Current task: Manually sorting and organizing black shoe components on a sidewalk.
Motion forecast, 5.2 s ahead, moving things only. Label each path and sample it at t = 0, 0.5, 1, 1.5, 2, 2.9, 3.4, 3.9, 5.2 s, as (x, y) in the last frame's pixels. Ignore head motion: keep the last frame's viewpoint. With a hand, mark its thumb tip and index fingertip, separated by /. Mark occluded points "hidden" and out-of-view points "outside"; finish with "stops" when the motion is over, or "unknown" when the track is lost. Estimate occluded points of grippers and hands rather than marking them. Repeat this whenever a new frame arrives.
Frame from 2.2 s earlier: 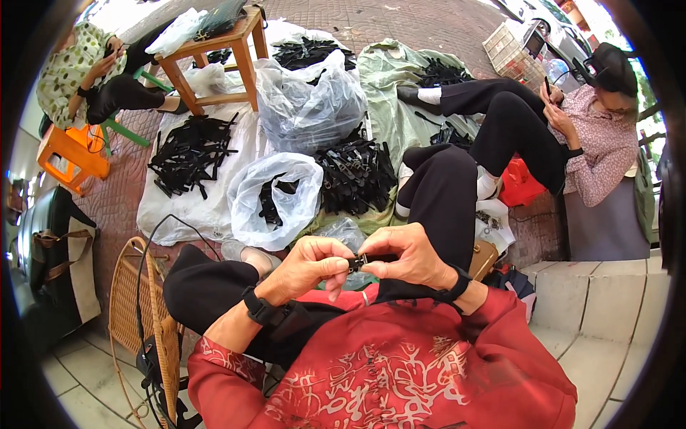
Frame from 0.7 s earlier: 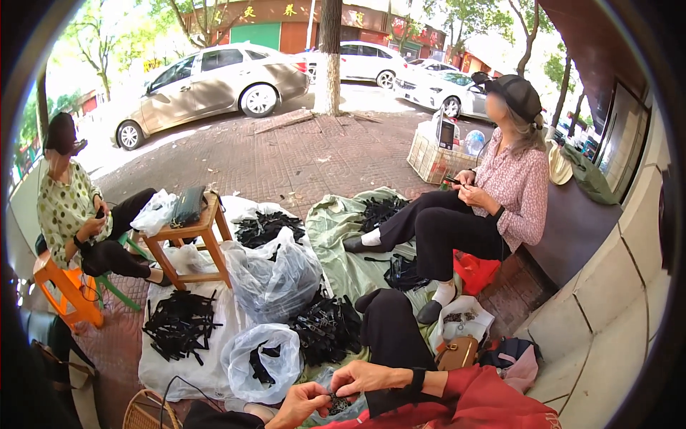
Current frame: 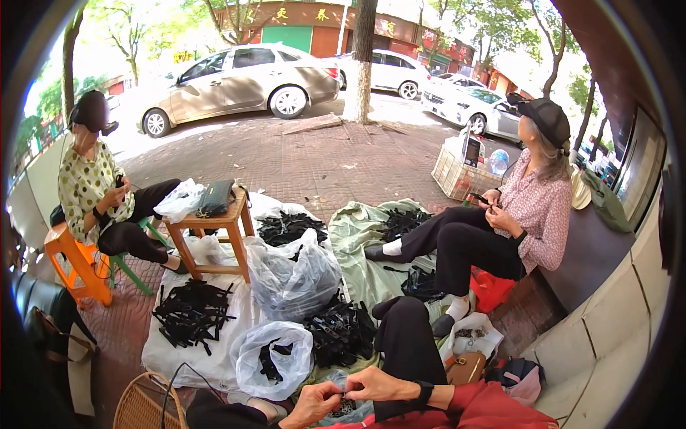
black strap with metal buckle: (344, 394) (348, 392) (350, 399) (346, 395) (348, 398) (351, 387) (358, 393) (355, 398) (355, 390)
right hand: (348, 396)/(350, 391) (353, 394)/(353, 388) (354, 401)/(354, 395) (350, 395)/(350, 389) (352, 396)/(355, 393) (358, 387)/(359, 387) (363, 390)/(363, 389) (359, 395)/(358, 393) (358, 391)/(354, 381)

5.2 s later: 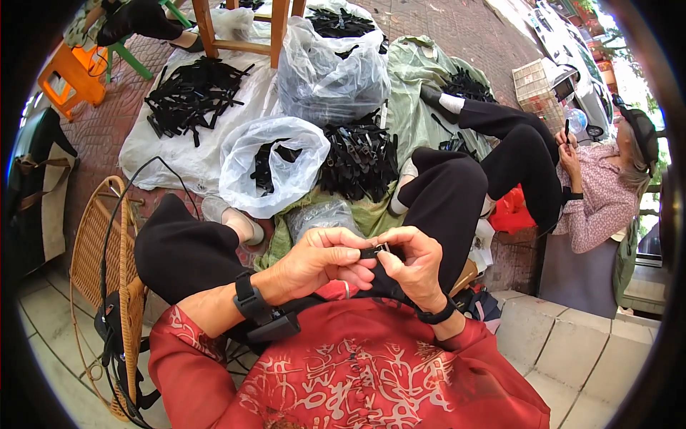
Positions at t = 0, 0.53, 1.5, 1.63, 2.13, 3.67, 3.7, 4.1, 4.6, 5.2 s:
black strap with metal buckle: (377, 250) (375, 248) (366, 240) (367, 241) (365, 239) (358, 240) (358, 240) (354, 234) (346, 236) (353, 228)
left hand: (353, 250)/(365, 246) (350, 249)/(368, 243) (353, 248)/(356, 247) (350, 249)/(356, 245) (347, 240)/(350, 244) (346, 243)/(347, 242) (347, 243)/(348, 243) (346, 235)/(346, 235) (338, 237)/(334, 237) (351, 230)/(352, 234)
right hand: (379, 253)/(380, 236) (382, 247)/(381, 234) (375, 243)/(370, 227) (375, 245)/(370, 228) (373, 241)/(368, 228) (368, 241)/(364, 231) (369, 241)/(365, 230) (364, 237)/(362, 227) (359, 250)/(352, 230) (361, 231)/(355, 225)

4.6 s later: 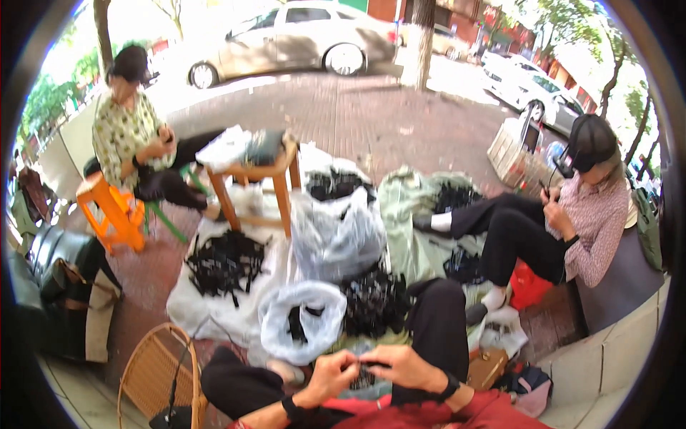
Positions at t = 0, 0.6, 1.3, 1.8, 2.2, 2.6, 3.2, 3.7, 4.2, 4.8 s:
black strap with metal buckle: (361, 364) (368, 357) (368, 356) (362, 355) (364, 357) (371, 365) (368, 350) (372, 341) stops
left hand: (357, 365)/(354, 366) (366, 358)/(369, 361) (363, 359)/(368, 358) (365, 362)/(364, 345) (366, 364)/(362, 355) (362, 361)/(368, 357) (364, 353)/(370, 351) (371, 350)/(366, 337) stops
right hand: (371, 371)/(363, 358) (375, 358)/(370, 354) (372, 358)/(372, 355) (372, 353)/(370, 352) (379, 360)/(373, 353) (389, 359)/(385, 354) (393, 344)/(389, 328) (385, 334)/(377, 335) (383, 335)/(384, 341) (380, 339)/(376, 339)

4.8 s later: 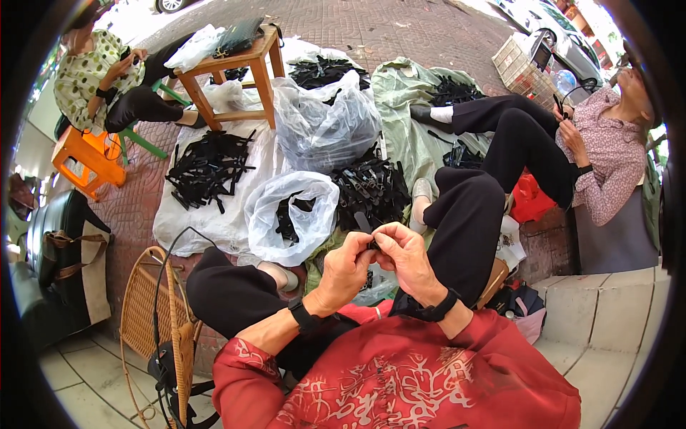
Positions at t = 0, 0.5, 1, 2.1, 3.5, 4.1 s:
black strap with metal buckle: (370, 238) (372, 247) (374, 253) (381, 274) (377, 212) hidden
left hand: (369, 250)/(368, 238) (373, 253)/(367, 248) (370, 249)/(369, 248) (378, 280)/(374, 286) (300, 207)/(297, 215) (285, 240)/(280, 235)
right hand: (381, 236)/(377, 236) (382, 241)/(378, 245) (382, 243)/(375, 247) (387, 276)/(390, 274) (379, 213)/(379, 220) (366, 287)/(369, 291)

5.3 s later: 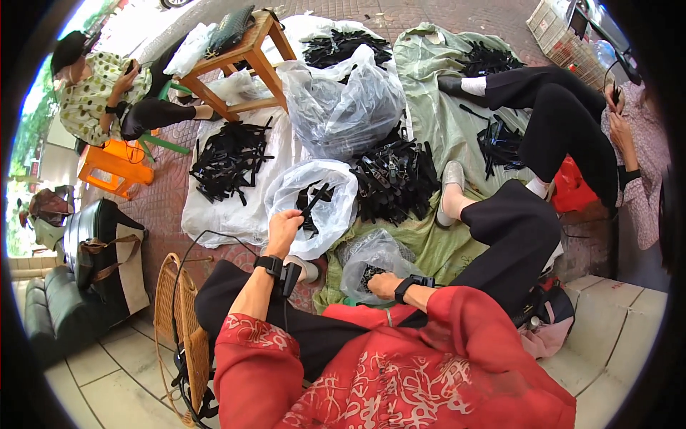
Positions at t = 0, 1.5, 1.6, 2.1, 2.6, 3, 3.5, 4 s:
black shoe strap: (311, 205) (328, 270) (329, 270) (333, 269) (333, 272) (337, 269) (345, 264) (347, 259)
small metal buckle: hidden (348, 245) (349, 247) (347, 250) (353, 259) (352, 252) (362, 241) (364, 242)
left hand: (300, 220)/(302, 218) (342, 244)/(348, 244) (343, 246)/(349, 245) (342, 246)/(352, 244) (344, 249)/(357, 259) (346, 248)/(355, 254) (349, 260)/(352, 240) (349, 262)/(352, 245)
right hand: (378, 290)/(377, 288) (354, 247)/(353, 241) (353, 251)/(352, 244) (353, 255)/(347, 242) (357, 255)/(353, 250) (352, 260)/(352, 248) (370, 243)/(368, 231) (374, 242)/(370, 231)

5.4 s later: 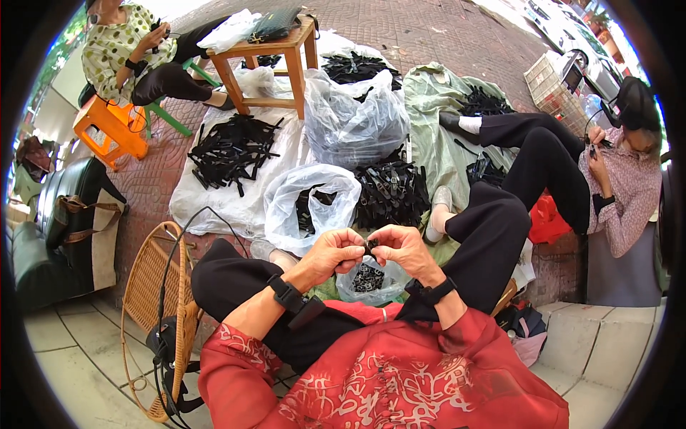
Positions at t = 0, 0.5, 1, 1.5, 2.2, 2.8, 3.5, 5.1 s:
black shoe strap: (368, 248) (373, 252) (373, 246) (372, 249) (382, 253) (387, 263) (385, 268) (387, 261)
small metal buckle: (372, 245) (378, 244) (377, 245) (373, 249) (376, 253) (386, 264) (382, 267) (388, 261)
left hand: (361, 247)/(365, 245) (362, 249)/(367, 248) (369, 246)/(362, 234) (367, 244)/(369, 252) (372, 258)/(374, 258) (366, 267)/(373, 267) (380, 269)/(380, 268) (371, 262)/(378, 259)
right hand: (376, 249)/(370, 239) (379, 250)/(375, 240) (377, 253)/(376, 241) (377, 256)/(376, 248) (385, 259)/(380, 246) (390, 272)/(386, 257) (389, 272)/(384, 262) (395, 264)/(386, 254)

